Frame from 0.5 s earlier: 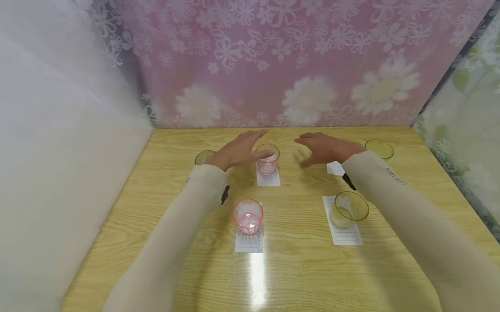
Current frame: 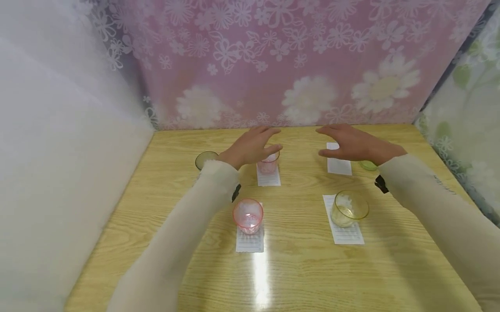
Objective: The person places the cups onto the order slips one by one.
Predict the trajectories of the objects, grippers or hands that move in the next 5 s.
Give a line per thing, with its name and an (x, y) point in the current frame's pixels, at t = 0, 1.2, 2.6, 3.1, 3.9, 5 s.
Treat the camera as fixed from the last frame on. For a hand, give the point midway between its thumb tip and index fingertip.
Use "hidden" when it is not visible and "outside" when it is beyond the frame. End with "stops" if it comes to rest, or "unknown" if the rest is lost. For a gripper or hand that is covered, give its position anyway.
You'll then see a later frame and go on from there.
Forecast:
green translucent cup: (370, 162) (370, 162) (372, 154) (371, 155) (369, 153) (344, 151)
left hand: (287, 139) (331, 147) (336, 174) (336, 176) stops
right hand: (323, 144) (374, 130) (374, 143) (374, 145) (371, 144) (345, 142)

